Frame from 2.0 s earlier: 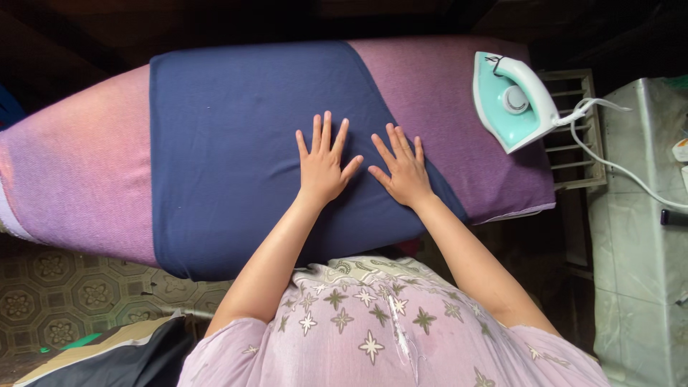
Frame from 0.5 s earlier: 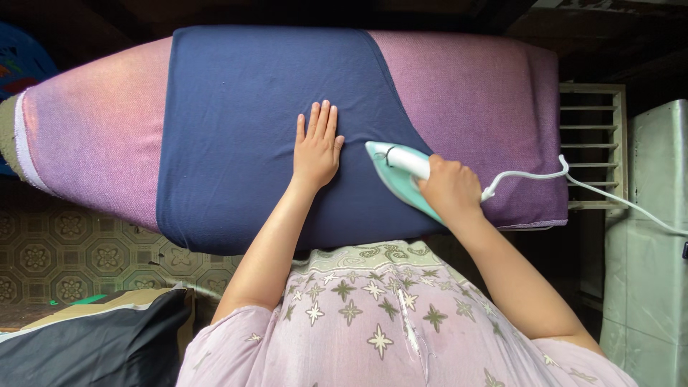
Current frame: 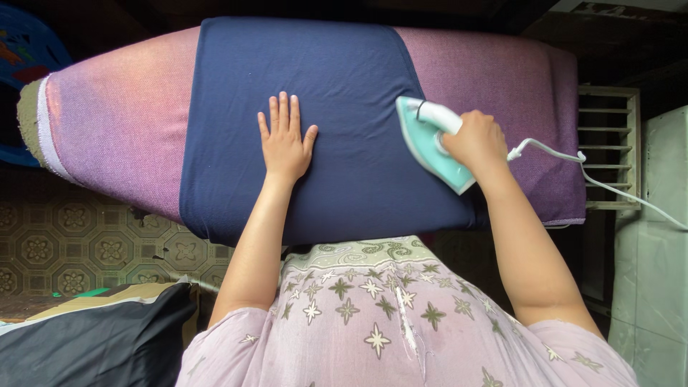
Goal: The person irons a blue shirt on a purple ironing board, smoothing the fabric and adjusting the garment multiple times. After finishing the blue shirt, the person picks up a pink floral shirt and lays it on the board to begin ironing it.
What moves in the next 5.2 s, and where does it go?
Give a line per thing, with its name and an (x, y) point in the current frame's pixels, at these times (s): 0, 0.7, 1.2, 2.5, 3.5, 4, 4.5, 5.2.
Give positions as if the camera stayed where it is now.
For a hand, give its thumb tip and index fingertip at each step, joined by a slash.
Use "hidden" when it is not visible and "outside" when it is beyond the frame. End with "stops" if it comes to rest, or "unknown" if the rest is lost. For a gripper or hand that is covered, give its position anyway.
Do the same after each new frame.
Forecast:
navy blue shirt: (323, 131) (323, 131) (323, 131) (323, 131) (323, 131) (323, 131) (323, 131) (321, 105)
teal and white iron: (435, 140) (398, 116) (384, 133) (419, 73) (417, 121) (335, 170) (333, 77) (290, 142)
left hand: (314, 126)/(292, 98) (311, 131)/(269, 96) (303, 127)/(267, 96) (285, 118)/(255, 89) (284, 120)/(254, 91) (263, 123)/(235, 98) (251, 119)/(221, 93) (234, 64)/(207, 36)
right hand: (447, 136)/(457, 129) (416, 107)/(425, 102) (401, 130)/(408, 118) (434, 65)/(448, 55) (435, 117)/(449, 107) (355, 163)/(364, 155) (353, 68)/(364, 56) (322, 138)/(330, 133)

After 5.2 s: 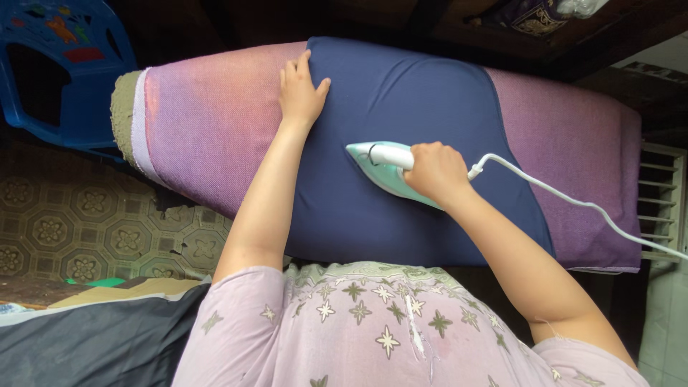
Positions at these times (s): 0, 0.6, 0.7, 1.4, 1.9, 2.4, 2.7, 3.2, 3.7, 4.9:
navy blue shirt: (414, 134) (375, 156) (371, 155) (374, 174) (374, 174) (374, 170) (388, 150) (388, 182) (392, 152) (395, 169)
teal and white iron: (392, 170) (425, 87) (422, 89) (414, 104) (349, 149) (352, 102) (335, 189) (339, 144) (326, 217) (348, 156)
left hand: (326, 84)/(306, 54) (313, 51)/(301, 39) (310, 49)/(301, 33) (248, 52)/(253, 68) (244, 111)/(239, 111) (280, 184)/(269, 187) (274, 199)/(270, 207) (259, 213)/(260, 218) (252, 213)/(255, 224) (253, 197)/(251, 201)
right hand: (412, 166)/(419, 162) (438, 78)/(450, 71) (434, 84)/(446, 77) (428, 103)/(436, 93) (371, 140)/(375, 136) (367, 91)/(372, 79) (351, 179)/(354, 171) (353, 129)/(353, 121) (342, 201)/(343, 196) (363, 144)/(362, 134)

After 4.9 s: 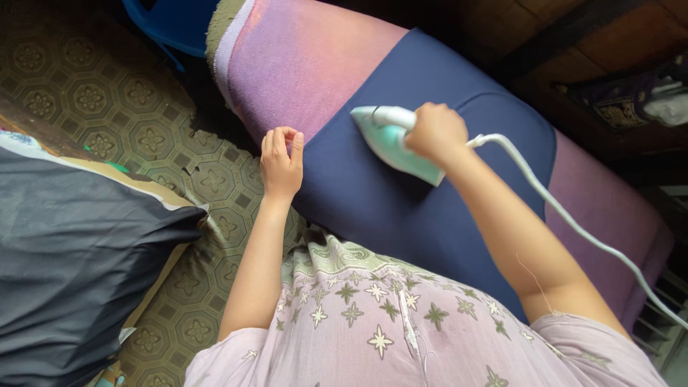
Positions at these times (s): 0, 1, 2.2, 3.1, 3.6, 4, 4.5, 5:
navy blue shirt: (430, 177) (418, 164) (418, 164) (418, 164) (418, 164) (427, 171) (427, 169) (432, 169)
teal and white iron: (400, 140) (466, 157) (532, 194) (598, 237) (610, 248) stops
left hand: (301, 133)/(295, 138) (378, 152)/(356, 110) (409, 159)/(395, 119) (409, 159)/(394, 119) (400, 141)/(383, 102) (373, 108)/(357, 74) (371, 98)/(361, 82) (347, 133)/(334, 115)
right hand: (417, 136)/(420, 128) (483, 158)/(490, 150) (546, 199)/(557, 192) (607, 243)/(626, 248) (521, 210)/(548, 201) (529, 207)/(534, 213) (535, 226)/(531, 236) (546, 262)/(544, 274)

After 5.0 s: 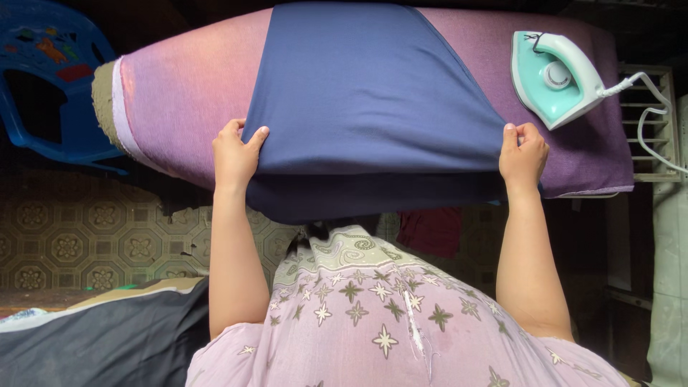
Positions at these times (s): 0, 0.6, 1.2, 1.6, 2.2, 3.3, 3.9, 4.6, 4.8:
navy blue shirt: (371, 113) (365, 153) (363, 144) (354, 123) stops
teal and white iron: (555, 77) (555, 77) (555, 77) (555, 77) (524, 94) (336, 91) (320, 14) (332, 143) (344, 163)
left hand: (266, 127)/(247, 120) (277, 210)/(261, 213) (277, 197)/(256, 188) (334, 175)/(313, 142) (337, 164)/(309, 131) (281, 120)/(263, 96) (287, 124)/(273, 99) (253, 116)/(251, 97) (265, 115)/(261, 97)
right hand: (507, 125)/(513, 137) (497, 193)/(510, 197) (499, 187)/(508, 184) (527, 103)/(547, 79) (525, 91)/(547, 77) (347, 83)/(351, 76) outside (345, 139)/(346, 132) (358, 161)/(360, 154)

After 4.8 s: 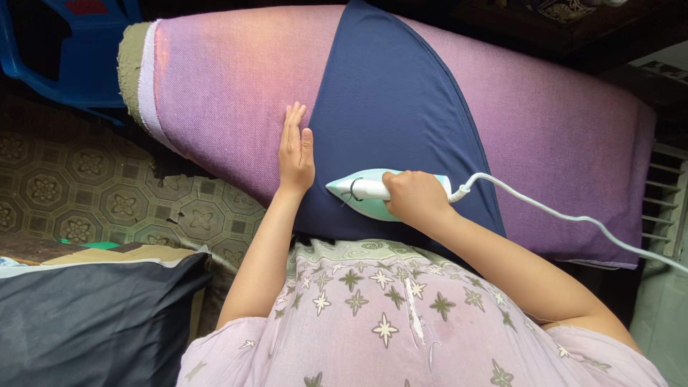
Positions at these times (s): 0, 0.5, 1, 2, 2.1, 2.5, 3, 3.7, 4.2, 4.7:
navy blue shirt: (392, 134) (392, 134) (392, 134) (392, 134) (392, 134) (392, 134) (396, 148) (424, 174) (436, 212) (438, 220)
teal and white iron: (376, 193) (449, 122) (419, 172) (378, 36) (382, 34) (432, 56) (531, 102) (583, 145) stops
left hand: (307, 129)/(304, 106) (333, 137)/(328, 112) (307, 131)/(309, 110) (318, 137)/(310, 113) (317, 137)/(309, 114) (321, 138)/(311, 116) (324, 136)/(297, 123) (392, 180)/(385, 163) (424, 239)/(410, 219) (330, 264)/(325, 259)
right hand: (390, 195)/(395, 188) (469, 107)/(475, 101) (428, 165)/(433, 154) (395, 13)/(395, 6) (397, 11)/(401, 1) (448, 27)/(451, 23) (554, 85)/(555, 86) (536, 106)/(565, 69) (452, 223)/(460, 214) (542, 248)/(556, 246)

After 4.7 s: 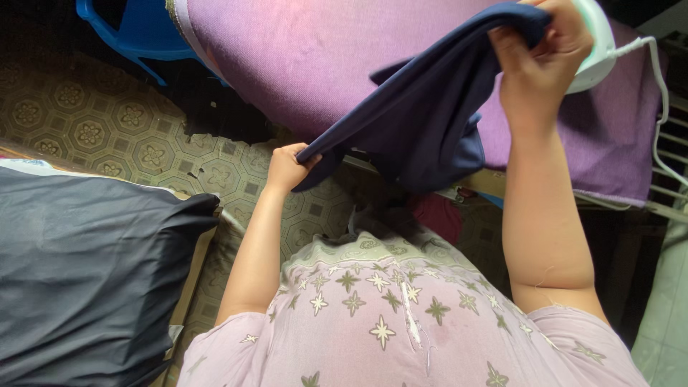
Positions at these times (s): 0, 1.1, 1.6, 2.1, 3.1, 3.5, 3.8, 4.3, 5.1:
navy blue shirt: (425, 108) (338, 58) outside outside outside (386, 31) (389, 43) (399, 37) (394, 24)
teal and white iron: (589, 48) (589, 48) (589, 48) (589, 48) (589, 48) (589, 48) (589, 48) (589, 48) (561, 52)
right hand: (496, 26)/(511, 28) outside/(643, 12) unknown

